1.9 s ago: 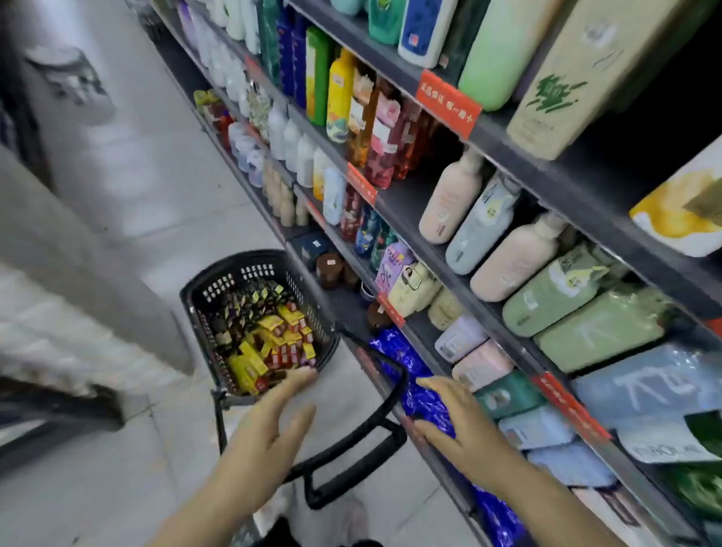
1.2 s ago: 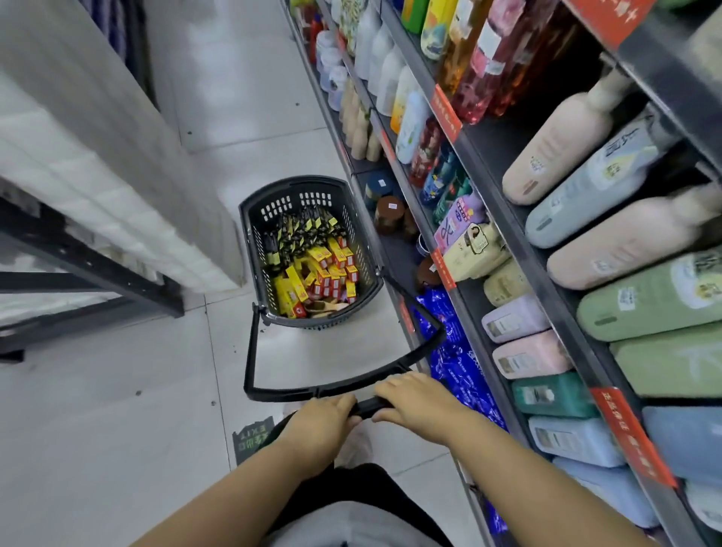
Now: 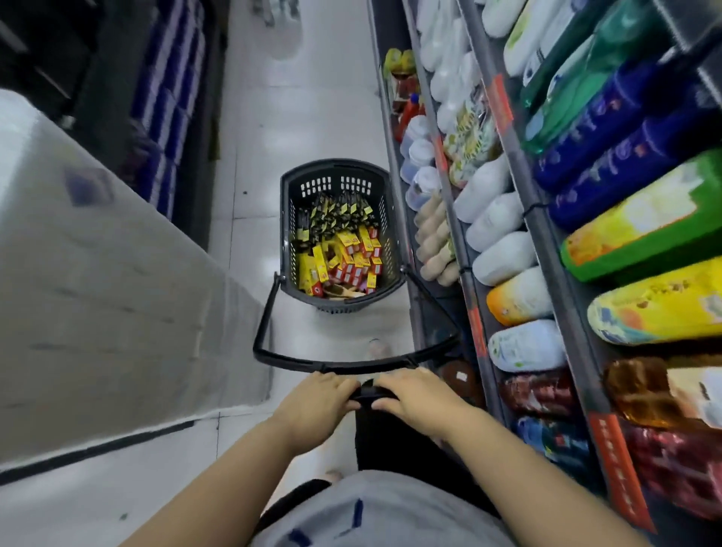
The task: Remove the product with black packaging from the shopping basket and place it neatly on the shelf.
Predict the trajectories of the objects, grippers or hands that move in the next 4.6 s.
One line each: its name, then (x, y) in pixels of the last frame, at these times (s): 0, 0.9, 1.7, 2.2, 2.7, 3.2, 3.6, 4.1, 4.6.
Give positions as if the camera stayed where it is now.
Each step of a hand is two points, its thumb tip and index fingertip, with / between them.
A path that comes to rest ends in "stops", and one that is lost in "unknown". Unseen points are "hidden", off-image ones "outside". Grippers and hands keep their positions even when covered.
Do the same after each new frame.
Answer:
black shopping basket: (341, 237) (316, 12) outside outside outside outside outside outside outside
left hand: (362, 397)/(354, 389) (328, 101)/(328, 106) outside outside outside outside outside outside outside
right hand: (371, 399)/(376, 390) (333, 95)/(347, 104) outside outside outside outside outside outside outside

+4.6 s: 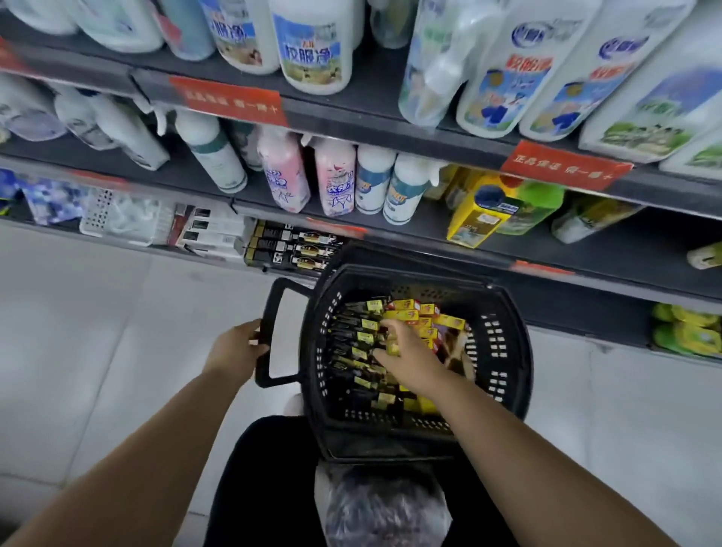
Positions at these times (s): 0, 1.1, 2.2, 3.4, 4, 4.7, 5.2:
black shopping basket: (415, 355) (410, 369) stops
slim black and yellow box: hidden (359, 336) (346, 332) (350, 320) (325, 314) (304, 320) (267, 318)
slim black and yellow box: hidden hidden (371, 316) (364, 315) (339, 307) (317, 312) (278, 311)
slim black and yellow box: hidden hidden hidden (377, 322) (352, 312) (332, 315) (293, 309)
slim black and yellow box: hidden hidden hidden hidden hidden (345, 327) (335, 316)
left hand: (264, 347)/(262, 322) (363, 330)/(355, 321) (354, 326)/(350, 322) (370, 319)/(363, 310) (351, 318)/(326, 292) (331, 322)/(313, 301) (292, 313)/(279, 305)
right hand: (370, 347)/(381, 318) (363, 349)/(364, 343) (381, 320)/(384, 308) (371, 332)/(375, 316) (367, 327)/(368, 313) (343, 319)/(338, 314) (335, 305)/(341, 282)

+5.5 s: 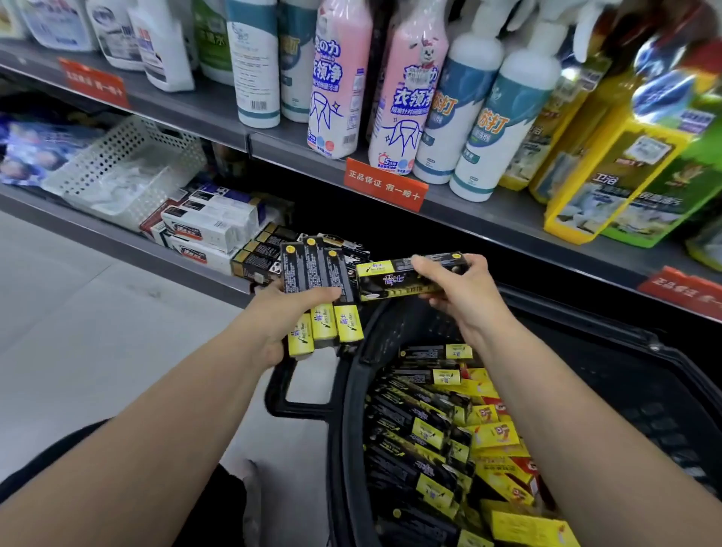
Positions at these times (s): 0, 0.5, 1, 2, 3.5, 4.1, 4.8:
slim black and yellow box: (297, 300) (290, 277) (287, 267) (319, 277) (326, 281) (324, 288) (349, 277)
slim black and yellow box: (319, 291) (308, 265) (303, 257) (335, 272) (345, 277) (393, 295) hidden
slim black and yellow box: (343, 295) (330, 268) (320, 262) (383, 279) hidden (385, 309) (385, 309)
slim black and yellow box: (412, 276) (381, 280) (379, 307) (380, 317) stops
left hand: (342, 293)/(322, 291) (327, 268)/(303, 267) (321, 261)/(296, 253) (350, 277)/(337, 271) (355, 271)/(352, 282) (339, 277)/(324, 281) (354, 284)/(344, 274)
right hand: (412, 256)/(443, 256) (384, 274)/(403, 272) (397, 320)/(395, 294) (376, 262)/(383, 254) (349, 296)/(345, 245) (413, 306)/(410, 290) (348, 287)/(338, 272)

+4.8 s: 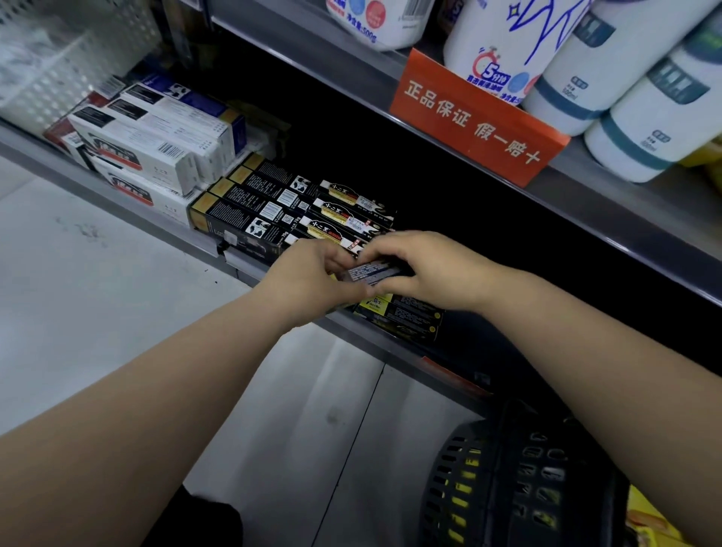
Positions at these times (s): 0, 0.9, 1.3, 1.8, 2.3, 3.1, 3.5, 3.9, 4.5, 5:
slim black and yellow box: (370, 273) (418, 282) stops
slim black and yellow box: hidden hidden hidden (576, 444) outside outside outside (696, 526) (720, 534) outside
left hand: (378, 288)/(361, 264) (409, 304)/(410, 287) (602, 435)/(617, 418) outside outside outside outside outside/(702, 488) outside outside
right hand: (367, 291)/(353, 260) (432, 291)/(423, 267) (654, 397)/(659, 373) (618, 480)/(616, 427) outside outside outside outside outside outside

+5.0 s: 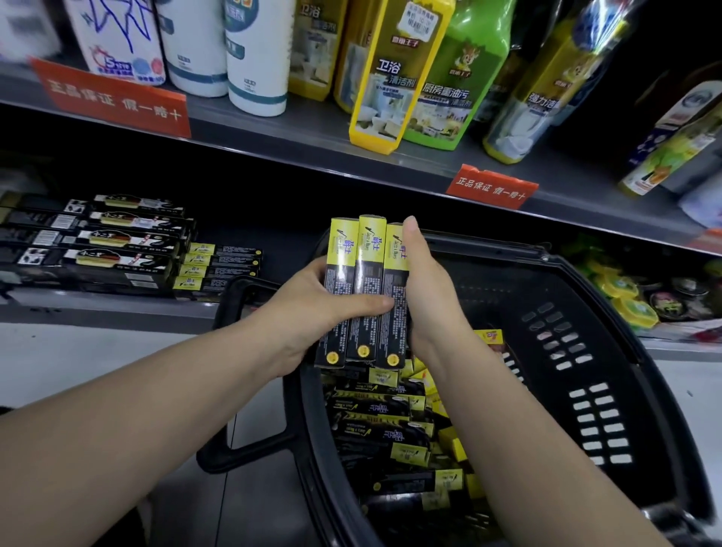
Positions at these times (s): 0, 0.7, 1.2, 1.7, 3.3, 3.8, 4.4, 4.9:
slim black and yellow box: (337, 293) (125, 246) (70, 261) (115, 257) (153, 224) (225, 211) (228, 216) (231, 221)
slim black and yellow box: (367, 289) (182, 236) (123, 256) (161, 254) hidden (229, 232) stops
slim black and yellow box: (394, 295) (194, 222) (224, 223) (229, 245) hidden (227, 242) stops
left hand: (398, 312)/(372, 270) (186, 227)/(185, 224) (105, 239)/(90, 247) (141, 238)/(130, 241) (168, 214)/(149, 226) (176, 244)/(176, 238) (227, 230)/(233, 218) (362, 312)/(373, 308)
right hand: (396, 217)/(372, 230) (159, 274)/(172, 208) (241, 224)/(237, 212) (238, 252)/(234, 237) (162, 250)/(160, 224) (238, 207)/(239, 204) (222, 213)/(217, 195) (386, 335)/(378, 320)

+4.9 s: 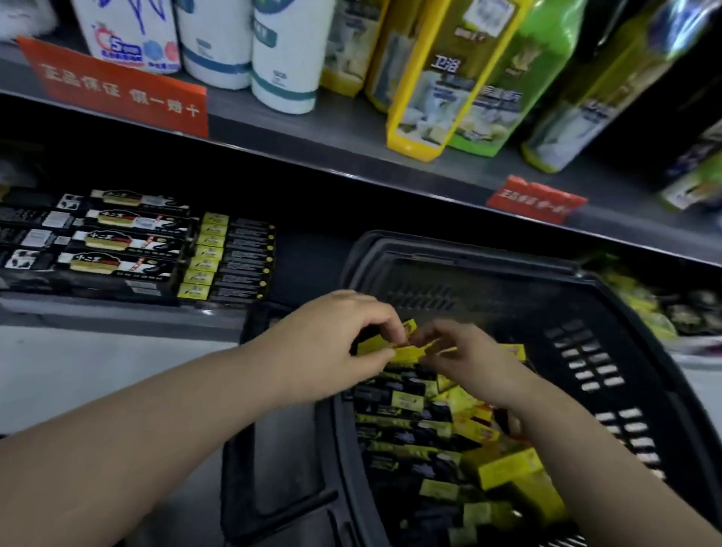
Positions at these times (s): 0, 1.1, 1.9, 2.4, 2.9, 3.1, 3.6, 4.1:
slim black and yellow box: hidden (408, 318) (388, 301) (373, 295) (272, 273) (187, 262) (37, 256) (88, 244)
slim black and yellow box: hidden hidden (419, 298) (406, 291) (306, 263) (230, 254) (80, 251) (123, 242)
slim black and yellow box: hidden hidden hidden (441, 347) (341, 262) (271, 259) (236, 259) (222, 280)
left hand: (405, 348)/(418, 343) (417, 306)/(420, 312) (430, 323)/(409, 298) (415, 314)/(402, 293) (324, 280)/(323, 256) (246, 274)/(261, 261) (102, 252)/(83, 239) (128, 245)/(100, 228)
right hand: (416, 360)/(407, 343) (413, 386)/(417, 355) (444, 346)/(430, 354) (446, 358)/(445, 357) (339, 243)/(327, 260) (264, 253)/(284, 185) (228, 235)/(251, 238) (248, 296)/(244, 268)

